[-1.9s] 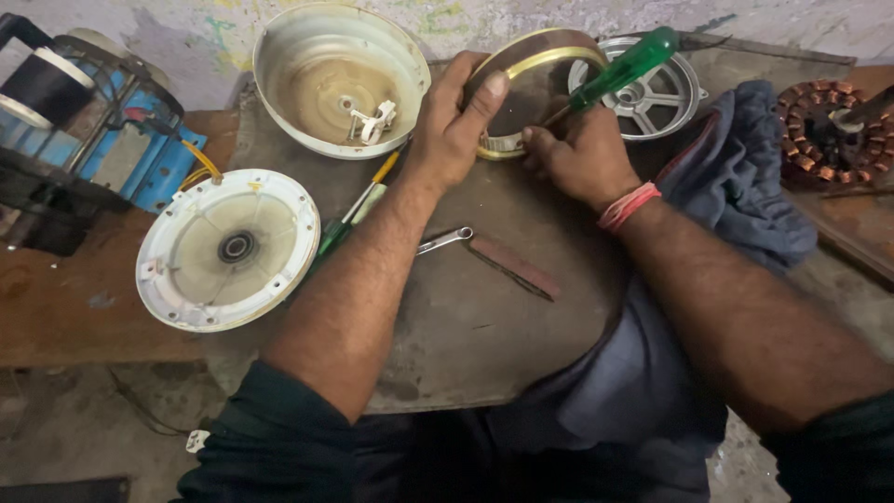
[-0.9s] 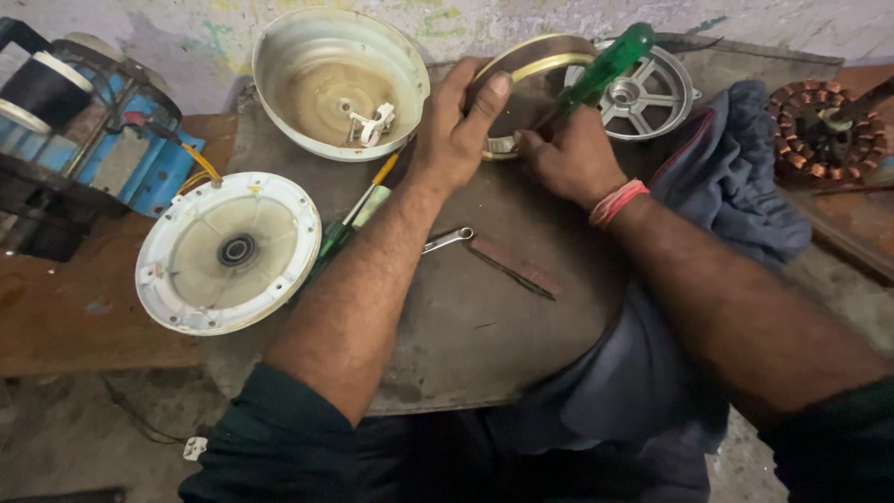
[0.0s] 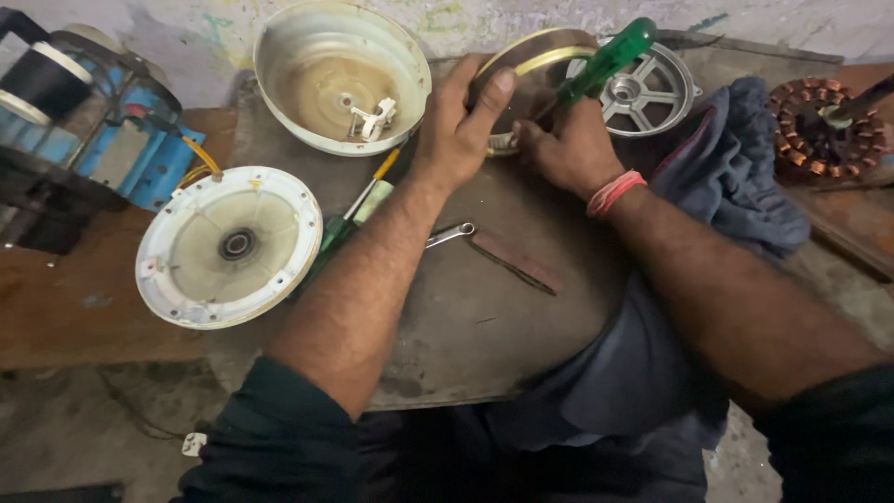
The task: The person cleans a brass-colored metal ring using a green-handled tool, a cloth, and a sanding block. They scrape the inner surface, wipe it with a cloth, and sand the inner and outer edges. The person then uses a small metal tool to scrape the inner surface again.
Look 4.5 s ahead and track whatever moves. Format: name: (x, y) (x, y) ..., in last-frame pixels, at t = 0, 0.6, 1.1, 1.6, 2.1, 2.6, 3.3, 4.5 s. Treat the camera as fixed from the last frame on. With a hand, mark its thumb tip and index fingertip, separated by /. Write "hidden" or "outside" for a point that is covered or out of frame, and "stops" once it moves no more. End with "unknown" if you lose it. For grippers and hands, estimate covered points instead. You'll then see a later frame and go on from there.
green-handled screwdriver: (587, 81) (586, 77) (585, 83) (592, 80) (586, 77) (593, 78) (668, 78) (682, 85)
left hand: (505, 81)/(505, 70) (505, 82)/(502, 67) (504, 83)/(504, 71) (507, 76)/(504, 72) (508, 83)/(507, 74) (503, 75)/(503, 66) (506, 124)/(499, 96) (512, 184)/(493, 130)
right hand: (524, 130)/(534, 128) (520, 130)/(524, 108) (517, 130)/(527, 118) (523, 132)/(528, 121) (523, 131)/(532, 131) (525, 136)/(522, 108) (611, 40)/(584, 48) (612, 43)/(580, 60)

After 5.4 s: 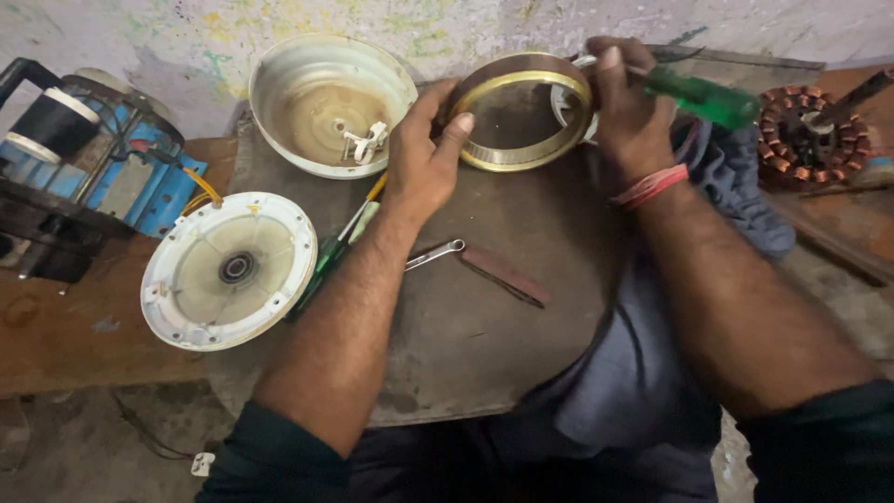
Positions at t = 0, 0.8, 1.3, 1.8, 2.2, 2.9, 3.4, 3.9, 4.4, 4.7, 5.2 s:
green-handled screwdriver: (668, 87) (575, 121) (575, 100) (570, 105) (573, 111) (675, 28) (592, 90) (550, 94) stops
blue-gray cloth: (657, 286) (657, 286) (657, 286) (657, 286) (657, 286) (657, 286) (657, 286) (670, 299) (627, 338) (615, 281) (605, 270)
left hand: (470, 118)/(457, 81) (477, 113)/(475, 87) (485, 109)/(482, 90) (481, 109)/(479, 81) (485, 109)/(483, 87) (468, 101)/(470, 84) (468, 103)/(473, 93) (477, 109)/(477, 90) (475, 111)/(479, 97) (480, 115)/(482, 89) (477, 119)/(481, 101)
right hand: (610, 49)/(592, 47) (515, 156)/(515, 150) (509, 151)/(513, 151) (509, 153)/(512, 140) (509, 156)/(505, 137) (616, 71)/(605, 107) (616, 116)/(629, 112) (697, 221)/(738, 220) (615, 112)/(635, 118) (512, 114)/(513, 105) (503, 173)/(493, 145)

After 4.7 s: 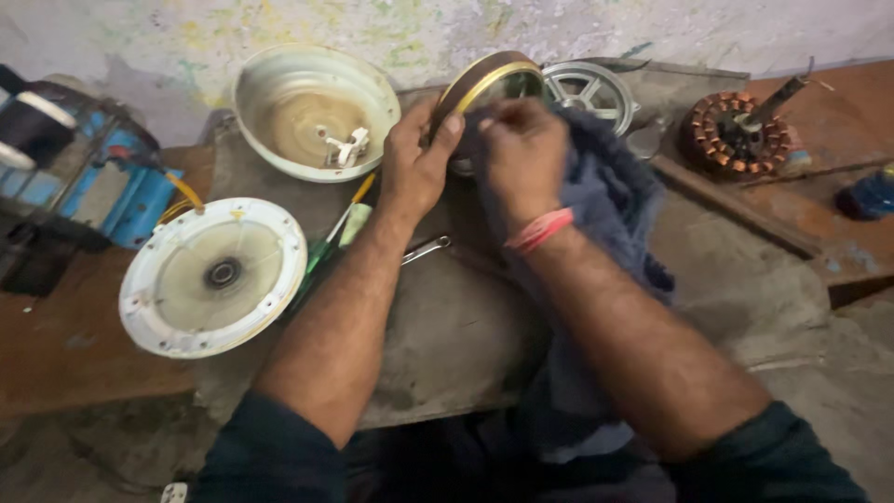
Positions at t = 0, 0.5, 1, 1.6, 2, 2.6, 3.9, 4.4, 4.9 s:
brass-colored metal ring: (487, 109) (486, 110) (483, 108) (487, 108) (488, 110) (490, 110) (486, 117) (482, 130) (476, 127)
blue-gray cloth: (594, 258) (582, 253) (574, 259) (563, 261) (576, 258) (576, 259) (570, 260) (601, 230) (586, 259)
left hand: (460, 117)/(459, 94) (456, 121)/(458, 105) (444, 119)/(450, 110) (457, 128)/(460, 114) (456, 126)/(462, 108) (458, 125)/(460, 96) (451, 130)/(455, 107) (431, 117)/(443, 132) (427, 110)/(449, 133)
right hand: (488, 117)/(488, 108) (480, 172)/(469, 147) (478, 178)/(454, 157) (493, 155)/(469, 124) (479, 177)/(469, 165) (485, 180)/(478, 170) (511, 164)/(513, 146) (674, 107)/(690, 88) (478, 292)/(473, 253)

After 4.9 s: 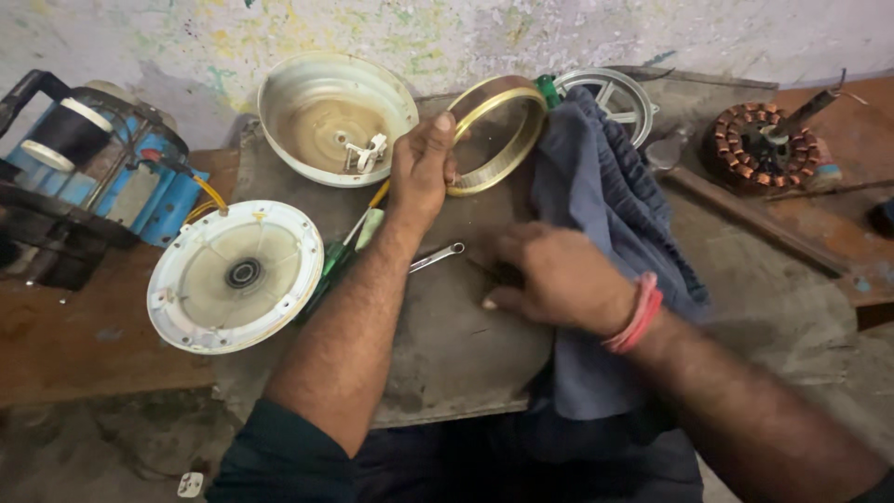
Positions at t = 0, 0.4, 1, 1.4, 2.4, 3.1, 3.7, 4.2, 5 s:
brass-colored metal ring: (493, 136) (500, 136) (497, 125) (511, 118) (493, 121) (501, 135) (502, 140) (504, 138) (500, 115)
reddish-brown sandpaper strip: (496, 274) (558, 142) (555, 153) (526, 112) hidden (499, 71) hidden hidden hidden
left hand: (444, 118)/(466, 140) (458, 126)/(468, 149) (520, 159)/(524, 158) (530, 171)/(534, 137) (520, 170)/(511, 124) (533, 180)/(532, 156) (527, 177)/(525, 164) (531, 175)/(529, 154) (527, 174)/(510, 121)
right hand: (490, 300)/(486, 261) (567, 156)/(568, 150) (558, 135)/(565, 116) (521, 129)/(531, 108) (464, 181)/(513, 106) (472, 82)/(507, 73) (477, 71)/(503, 87) (472, 62)/(498, 66) (468, 191)/(512, 115)

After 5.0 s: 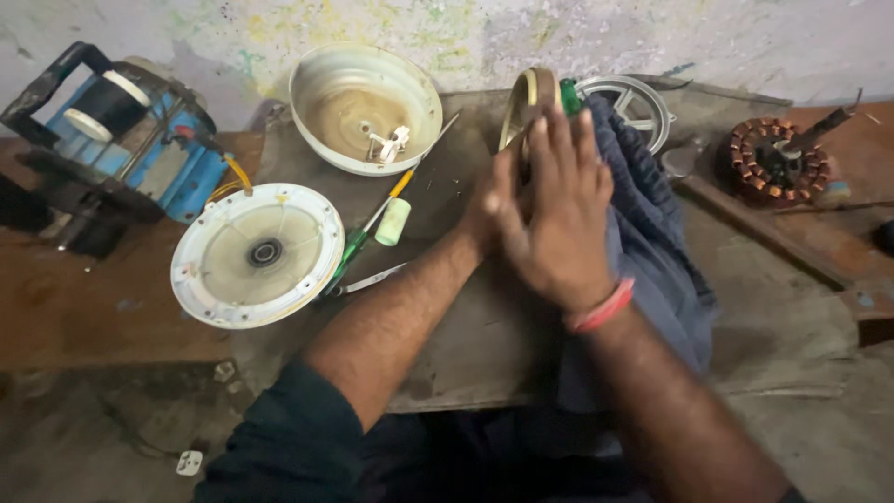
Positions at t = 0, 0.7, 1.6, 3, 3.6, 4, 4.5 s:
brass-colored metal ring: (528, 119) (526, 121) (522, 126) (544, 150) (543, 167) (500, 140) (502, 140)
reddish-brown sandpaper strip: hidden hidden hidden (581, 103) (584, 106) (577, 108) (577, 149)
left hand: (550, 177)/(537, 125) (565, 183)/(562, 138) (542, 170)/(553, 122) (558, 198)/(529, 173) (554, 221)/(561, 208) (545, 191)/(539, 177) (546, 185)/(537, 172)
right hand: (496, 188)/(543, 119) (513, 134)/(548, 72) (503, 180)/(550, 107) (592, 117)/(574, 96) (597, 125)/(601, 95) (589, 124)/(590, 100) (579, 139)/(584, 125)

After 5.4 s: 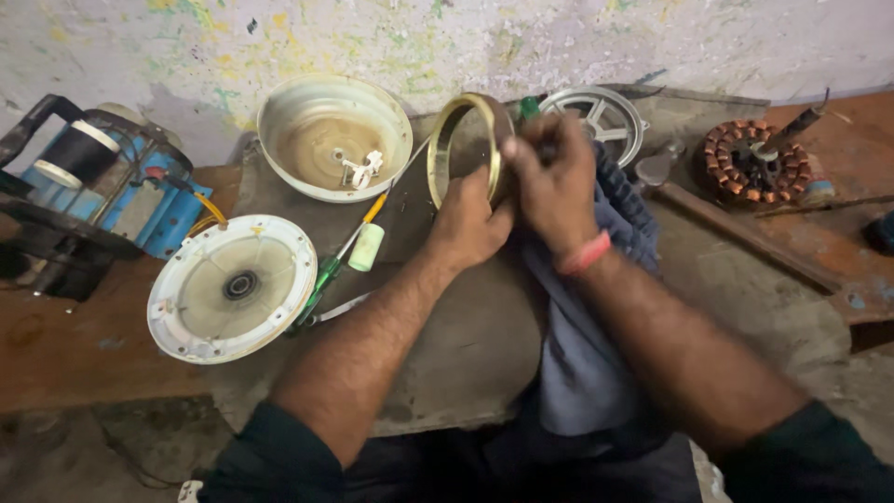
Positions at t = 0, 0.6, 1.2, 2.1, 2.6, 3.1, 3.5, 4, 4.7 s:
brass-colored metal ring: (471, 154) (465, 146) (433, 137) (449, 145) (447, 140) (442, 138) (442, 139) (450, 141) (479, 151)
reddish-brown sandpaper strip: (508, 151) (482, 181) (503, 180) (500, 190) (502, 176) (498, 194) (510, 186) (515, 196) (515, 169)
left hand: (511, 198)/(507, 179) (493, 197)/(496, 185) (479, 175)/(475, 175) (491, 195)/(495, 184) (493, 173)/(487, 175) (484, 186)/(497, 158) (494, 177)/(488, 166) (504, 189)/(493, 168) (507, 206)/(501, 175)
right hand: (508, 134)/(526, 124) (490, 167)/(515, 136) (516, 175)/(525, 177) (511, 193)/(519, 195) (508, 187)/(523, 175) (506, 194)/(512, 197) (528, 186)/(528, 182) (521, 177)/(504, 170) (508, 173)/(528, 162)

